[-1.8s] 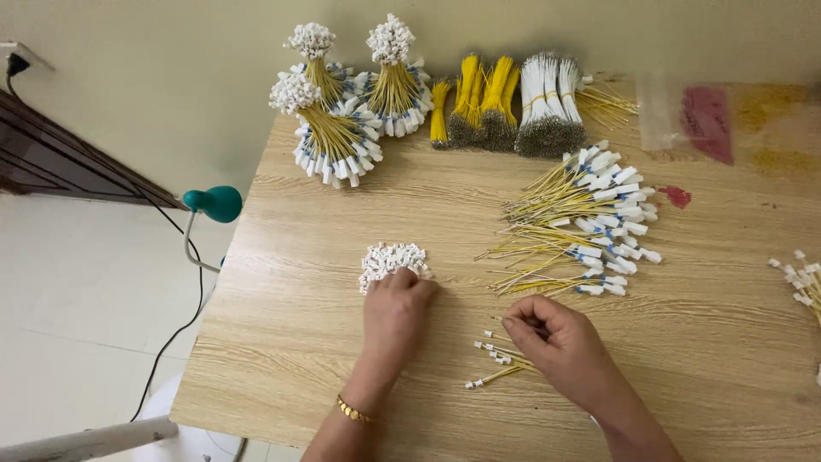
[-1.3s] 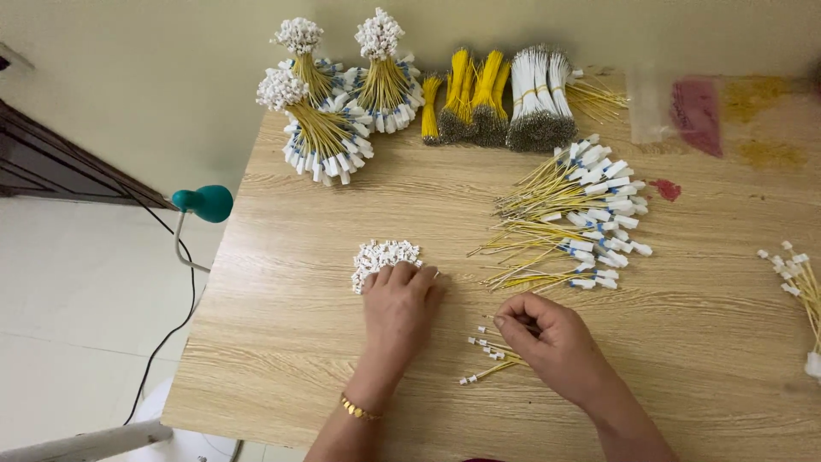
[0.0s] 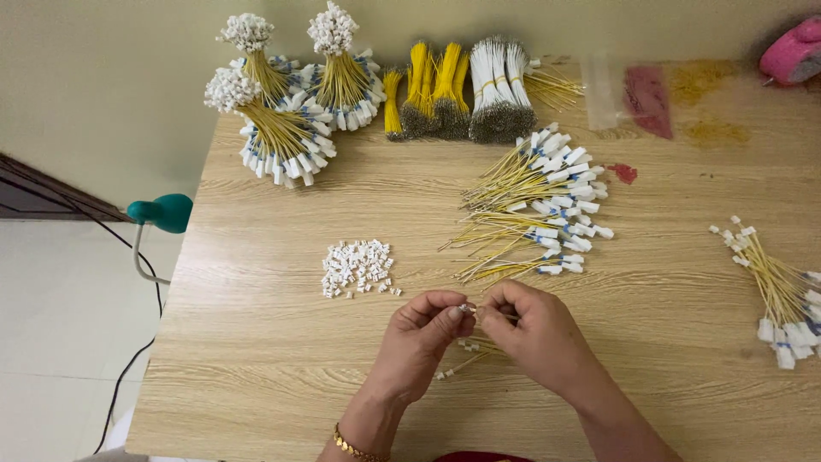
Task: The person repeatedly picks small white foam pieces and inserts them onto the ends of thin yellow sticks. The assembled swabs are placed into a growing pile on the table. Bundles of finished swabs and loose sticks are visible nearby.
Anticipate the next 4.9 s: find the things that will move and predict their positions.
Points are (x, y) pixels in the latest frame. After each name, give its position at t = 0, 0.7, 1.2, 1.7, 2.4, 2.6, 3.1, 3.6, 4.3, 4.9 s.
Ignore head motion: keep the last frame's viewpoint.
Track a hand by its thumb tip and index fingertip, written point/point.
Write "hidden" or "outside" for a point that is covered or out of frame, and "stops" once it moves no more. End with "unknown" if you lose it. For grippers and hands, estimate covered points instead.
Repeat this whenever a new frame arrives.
yellow wire with white sleeve: hidden hidden hidden hidden (521, 262) (524, 263) (525, 306) (480, 300) (503, 305) (496, 320)
left hand: (454, 312)/(461, 301) (466, 319)/(471, 312) (460, 322)/(466, 317) (458, 330)/(465, 322) (468, 328)/(468, 314) (474, 320)/(477, 302) (519, 308)/(517, 311) (473, 305)/(470, 305) (458, 305)/(464, 302) (436, 313)/(437, 311)
right hand: (485, 315)/(490, 318) (485, 318)/(492, 320) (478, 325)/(481, 327) (505, 298)/(507, 301) (564, 270)/(568, 256) (560, 274)/(564, 265) (557, 308)/(556, 289) (487, 308)/(488, 287) (485, 306)/(487, 309) (476, 324)/(479, 326)

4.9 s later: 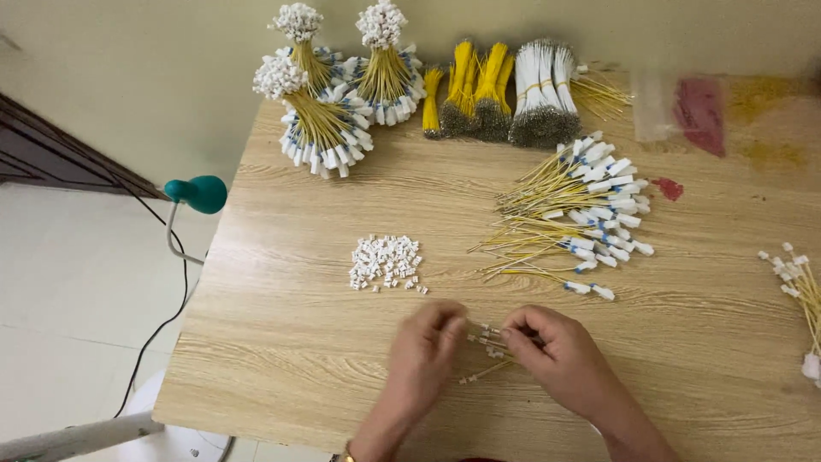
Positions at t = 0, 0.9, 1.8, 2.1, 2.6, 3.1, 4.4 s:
yellow wire with white sleeve: (562, 278) (562, 278) (562, 278) (562, 278) (566, 282) (579, 329) (545, 327)
small white connector piece: hidden (484, 320) (493, 331) (496, 333) hidden hidden hidden
left hand: (466, 322)/(467, 320) (482, 326)/(482, 318) (484, 333)/(490, 326) (488, 334)/(495, 331) (484, 336)/(487, 320) (559, 330)/(556, 289) (489, 322)/(495, 316)
right hand: (507, 338)/(508, 340) (515, 333)/(517, 339) (512, 338)/(517, 341) (505, 335)/(513, 339) (598, 303)/(604, 284) (590, 332)/(595, 324) (520, 325)/(522, 322)

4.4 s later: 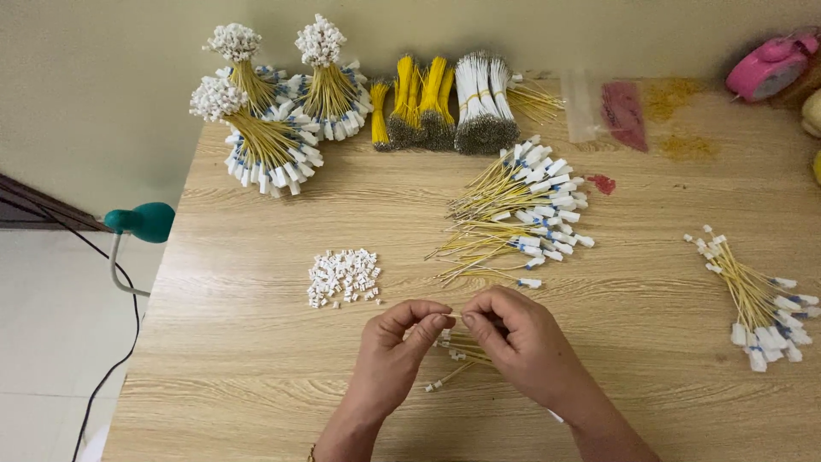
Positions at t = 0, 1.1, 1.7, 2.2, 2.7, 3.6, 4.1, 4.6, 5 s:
yellow wire with white sleeve: (488, 318) (483, 327) (481, 326) (481, 327) (481, 328) (478, 334) (488, 343) hidden hidden
yellow wire with white sleeve: (493, 273) (493, 273) (493, 273) (493, 273) (493, 273) (493, 273) (493, 270) (506, 282) (518, 323)
small white connector piece: hidden hidden (436, 321) (447, 325) (444, 327) (450, 333) (441, 328) hidden hidden
left hand: (440, 321)/(447, 314) (387, 306)/(378, 292) (428, 323)/(431, 317) (439, 330)/(445, 325) (433, 328)/(441, 321) (444, 336)/(451, 330) (442, 334)/(443, 320) (471, 326)/(470, 304) (493, 331)/(492, 333)
right hand: (468, 320)/(470, 317) (459, 329)/(461, 334) (461, 326)/(462, 333) (461, 328)/(467, 337) (462, 327)/(466, 336) (456, 333)/(460, 336) (522, 294)/(531, 271) (531, 296)/(539, 291) (557, 330)/(549, 321)

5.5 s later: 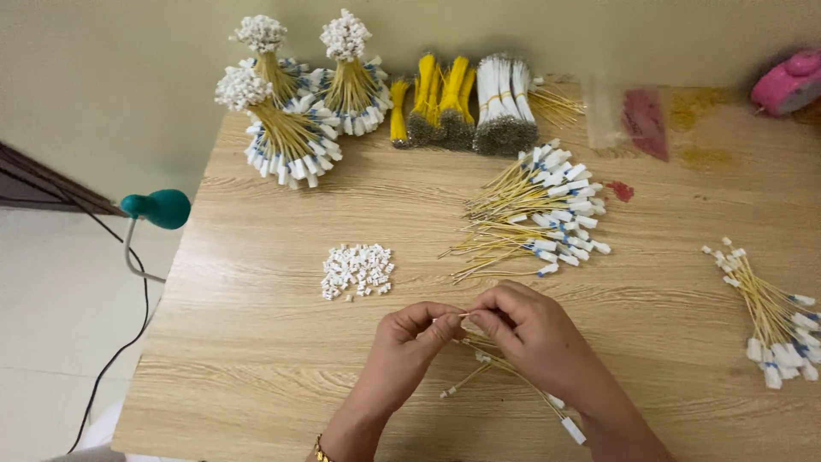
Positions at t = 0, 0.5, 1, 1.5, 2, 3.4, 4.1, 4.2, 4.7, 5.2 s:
yellow wire with white sleeve: (472, 313) (492, 317) (504, 318) (496, 321) (498, 322) (500, 327) stops
left hand: (455, 321)/(464, 322) (457, 319)/(464, 315) (447, 317)/(456, 312) (447, 317)/(446, 317) (382, 287)/(375, 284) (448, 322)/(456, 315) (451, 319)/(458, 322) (446, 317)/(454, 314) (443, 318)/(453, 314) (451, 324)/(457, 320)
right hand: (473, 317)/(477, 311) (471, 316)/(473, 316) (479, 317)/(483, 323) (475, 324)/(475, 325) (473, 324)/(475, 328) (474, 322)/(477, 331) stops

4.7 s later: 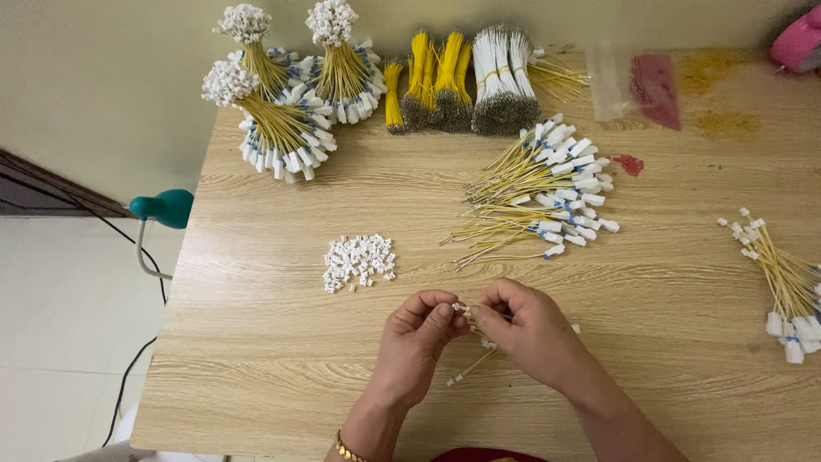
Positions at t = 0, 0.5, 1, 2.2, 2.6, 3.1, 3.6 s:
yellow wire with white sleeve: (503, 314) (501, 317) (497, 316) (509, 294) stops
yellow wire with white sleeve: (511, 258) (511, 258) (511, 258) (522, 297) (507, 321) (507, 303) (508, 300)
left hand: (445, 307)/(454, 302) (452, 312)/(459, 308) (455, 313)/(459, 308) (468, 306)/(470, 306) (504, 319)/(505, 321) (450, 316)/(455, 324) (442, 298)/(454, 296)
right hand: (477, 313)/(481, 317) (477, 314)/(484, 315) (475, 311)/(478, 312) (577, 290)/(571, 283) (523, 317)/(518, 310) (562, 296)/(558, 289) (484, 303)/(488, 303)

